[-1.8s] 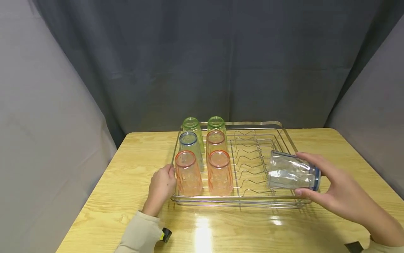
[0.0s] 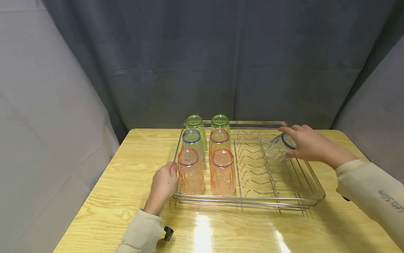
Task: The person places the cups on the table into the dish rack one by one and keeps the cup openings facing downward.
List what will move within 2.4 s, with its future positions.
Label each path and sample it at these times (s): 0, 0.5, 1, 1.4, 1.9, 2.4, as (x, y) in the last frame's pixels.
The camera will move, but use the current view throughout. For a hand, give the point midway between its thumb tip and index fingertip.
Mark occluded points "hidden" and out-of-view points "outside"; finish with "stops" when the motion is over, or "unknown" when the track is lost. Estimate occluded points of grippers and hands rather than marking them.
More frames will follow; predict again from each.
clear blue-tinted cup: (281, 147) (279, 152) (277, 152) (277, 150) (275, 148) (274, 151)
right hand: (284, 142) (279, 145) (278, 145) (280, 145) (277, 144) (276, 146)

